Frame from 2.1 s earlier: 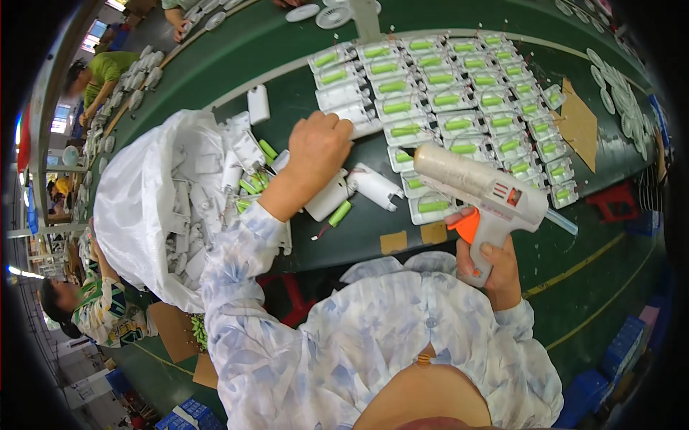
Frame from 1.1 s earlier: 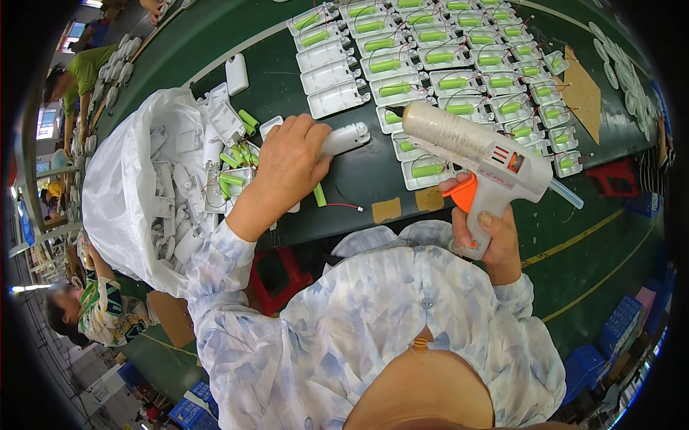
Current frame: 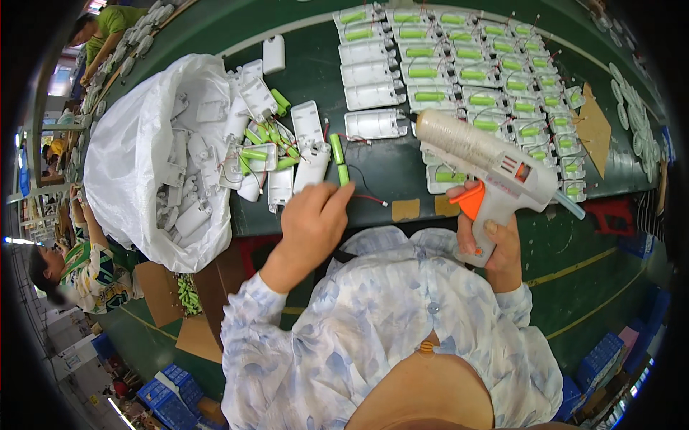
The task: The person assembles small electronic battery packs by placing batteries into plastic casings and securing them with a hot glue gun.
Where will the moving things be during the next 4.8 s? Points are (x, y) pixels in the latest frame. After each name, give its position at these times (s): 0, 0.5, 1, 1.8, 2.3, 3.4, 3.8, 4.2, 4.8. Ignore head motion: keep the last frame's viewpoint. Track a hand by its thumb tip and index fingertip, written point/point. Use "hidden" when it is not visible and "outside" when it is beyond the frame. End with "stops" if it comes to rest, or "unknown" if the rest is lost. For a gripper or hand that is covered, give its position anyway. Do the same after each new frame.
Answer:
white hot glue gun: (495, 170) (486, 145) (449, 102) (484, 169) (470, 163) (464, 117) (454, 96) (435, 53) (420, 65)
green battery with wires: (337, 148) (337, 148) (337, 148) (337, 148) (337, 148) (329, 90) (327, 71) (317, 52) (317, 56)
left hand: (337, 208)/(349, 195) (306, 219)/(304, 222) (299, 185)/(298, 189) (282, 240)/(279, 242) (269, 224)/(265, 226) (348, 148)/(337, 141) (322, 52)/(320, 54) (314, 56)/(317, 47) (317, 48)/(323, 49)
right hand: (492, 223)/(465, 182) (487, 209)/(463, 166) (453, 153)/(435, 131) (455, 238)/(450, 169) (453, 223)/(435, 171) (450, 186)/(435, 148) (442, 158)/(430, 129) (428, 108)/(414, 94) (413, 109)/(411, 106)

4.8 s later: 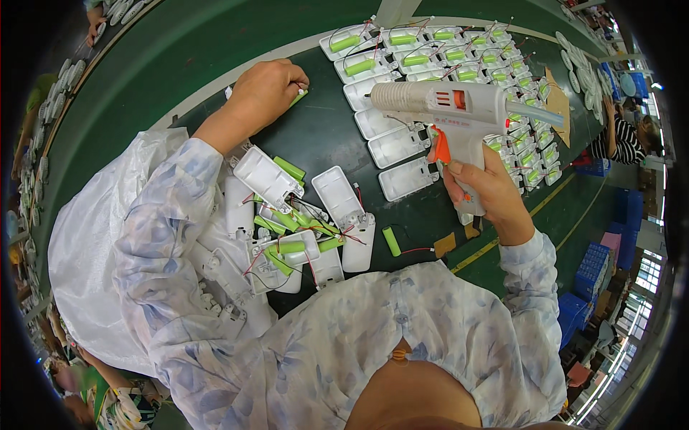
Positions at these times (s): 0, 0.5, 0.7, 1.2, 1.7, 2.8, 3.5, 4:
white hot glue gun: (447, 110) (453, 111) (457, 113) (463, 114) (463, 109) (463, 141) (470, 150) (472, 142)
green battery with wires: (297, 97) (345, 88) (370, 88) stops
green battery with wires: (392, 241) (392, 241) (392, 241) (392, 241) hidden (329, 119) (361, 118) (388, 119)
left hand: (295, 86)/(300, 85) (349, 70)/(350, 67) (375, 74)/(375, 71) (361, 85)/(371, 76) (376, 248)/(378, 244) (326, 121)/(323, 115) (389, 107)/(392, 102) (285, 150)/(286, 144)
right hand: (452, 164)/(440, 154) (453, 163)/(439, 149) (458, 165)/(441, 149) (460, 167)/(442, 154) (458, 164)/(442, 155) (462, 195)/(446, 183) (468, 205)/(452, 182) (469, 194)/(450, 172)

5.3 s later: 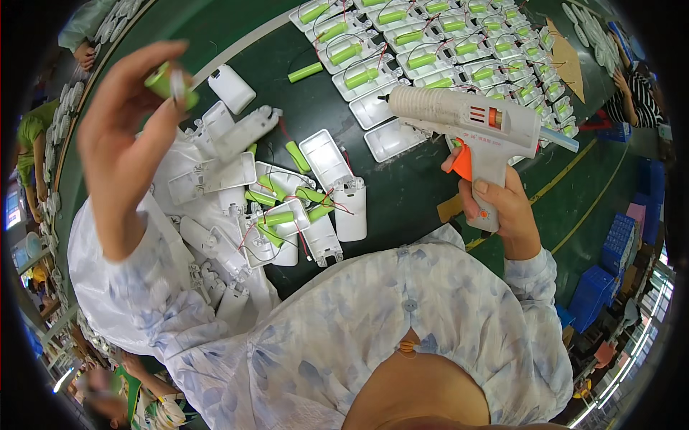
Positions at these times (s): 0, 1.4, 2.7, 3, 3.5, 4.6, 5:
white hot glue gun: (476, 123) (478, 138) (472, 132) (479, 141) (473, 171) (479, 177) (479, 164)
green battery with wires: (172, 86) hidden (381, 106) stops
green battery with wires: (306, 72) (306, 72) (291, 69) (290, 68) (294, 67) (363, 115) (395, 143)
white plastic casing: (248, 131) (276, 114) stops
left hand: (179, 93)/(182, 42) (387, 94)/(389, 89) (288, 69)/(279, 62) (286, 67)/(278, 62) (292, 71)/(290, 57) (393, 128)/(397, 122) (306, 124)/(294, 119)
right hand: (480, 183)/(455, 154) (478, 193)/(455, 166) (472, 186)/(450, 159) (479, 197)/(457, 169) (475, 223)/(459, 204) (481, 228)/(462, 203) (477, 216)/(459, 195)

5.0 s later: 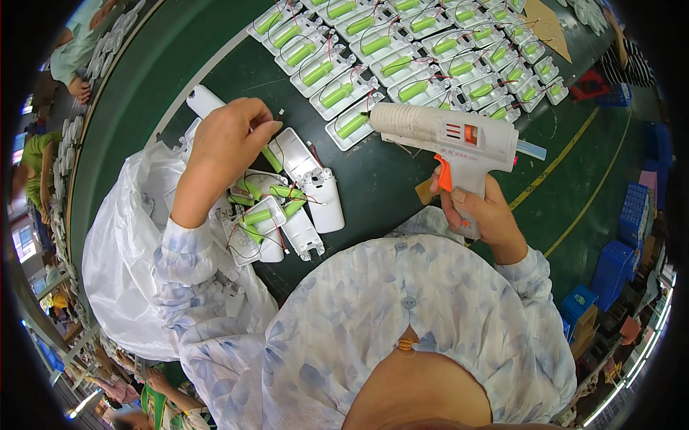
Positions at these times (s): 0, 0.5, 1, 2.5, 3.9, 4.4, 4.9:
white hot glue gun: (452, 138) (456, 146) (459, 153) (444, 136) (451, 142) (452, 138) (464, 143)
green battery with wires: (271, 158) (272, 161) (275, 112) (255, 128) stops
white plastic casing: (325, 201) (325, 201) (325, 201) (371, 178) (374, 180) (374, 180) (384, 162)
white plastic casing: (295, 155) (295, 155) (295, 155) (295, 155) (281, 149) (397, 205) (405, 192)
left hand: (273, 126)/(263, 123) (267, 136)/(265, 129) (288, 111)/(273, 104) (339, 191)/(338, 181) (276, 164)/(275, 152) (391, 229)/(392, 219) (389, 219)/(393, 190)
right hand: (456, 193)/(437, 174) (459, 202)/(442, 185) (466, 209)/(445, 183) (458, 192)/(429, 163) (458, 199)/(431, 167) (461, 196)/(434, 167) (472, 203)/(443, 170)

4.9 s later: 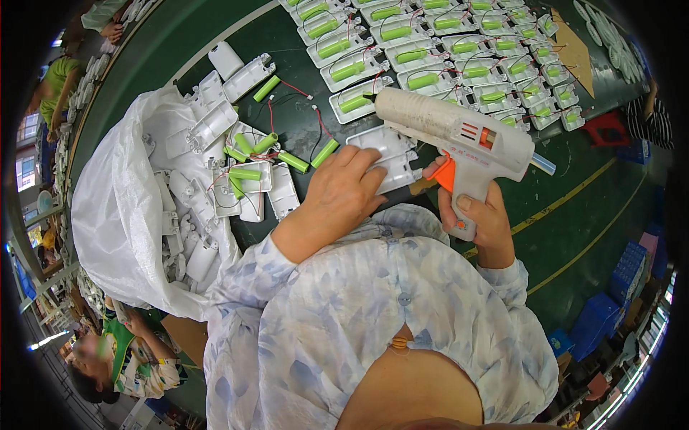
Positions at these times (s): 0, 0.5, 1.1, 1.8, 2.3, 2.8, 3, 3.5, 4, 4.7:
white hot glue gun: (463, 138) (472, 137) (473, 133) (482, 113) (475, 94) (491, 137) (488, 151) (459, 162) (469, 162) (476, 165)
white plastic casing: (379, 141) (371, 123) (382, 123) stops
white plastic casing: (394, 173) (397, 149) stops
green battery with wires: (324, 153) (324, 153) hidden hidden (337, 144) (311, 135) (313, 136) (342, 127) (375, 118) (377, 123)
left hand: (376, 203)/(384, 173) (387, 178)/(384, 151) (368, 157)/(377, 147) (401, 178)/(391, 159) (353, 156)/(338, 148) (317, 142)/(305, 132) (322, 140)/(307, 113) (325, 131)/(323, 124) (370, 114)/(371, 108) (353, 115)/(359, 100)
right hand: (461, 198)/(438, 163) (473, 196)/(449, 156) (473, 189)/(448, 149) (490, 174)/(460, 131) (479, 157)/(450, 122) (484, 200)/(463, 157) (482, 210)/(468, 169) (461, 218)/(449, 185) (465, 217)/(454, 195) (468, 218)/(457, 188)

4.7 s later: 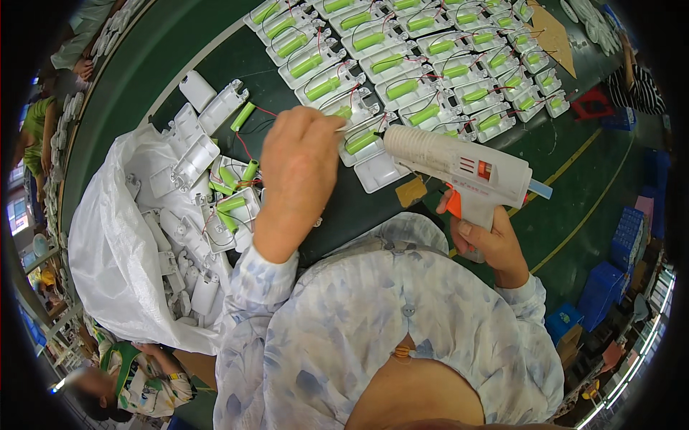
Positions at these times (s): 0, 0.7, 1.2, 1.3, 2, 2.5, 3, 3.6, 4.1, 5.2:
white hot glue gun: (465, 170) (469, 172) (476, 192) (470, 201) (472, 204) (477, 208) (474, 208) (477, 202) (472, 203) (421, 222)
green battery with wires: (242, 116) hidden hidden hidden (369, 140) (381, 166) stops
white plastic casing: (281, 207) (281, 207) (281, 207) (281, 207) (281, 207) (281, 207) (296, 210) (315, 213) (327, 206) (327, 206)
left hand: (335, 135)/(339, 120) (251, 120)/(251, 104) (246, 119)/(254, 99) (249, 113)/(254, 100) (371, 159)/(382, 154) (373, 155)/(393, 136) (330, 204)/(328, 189) (318, 230)/(319, 218) (290, 202)/(283, 189) (287, 179)/(285, 170)
right hand: (463, 225)/(449, 195) (462, 230)/(449, 198) (474, 248)/(458, 216) (472, 251)/(457, 224) (471, 257)/(455, 228) (472, 260)/(459, 233) (470, 256)/(460, 232) (474, 254)/(461, 216) (470, 258)/(449, 221) (432, 270)/(419, 249)

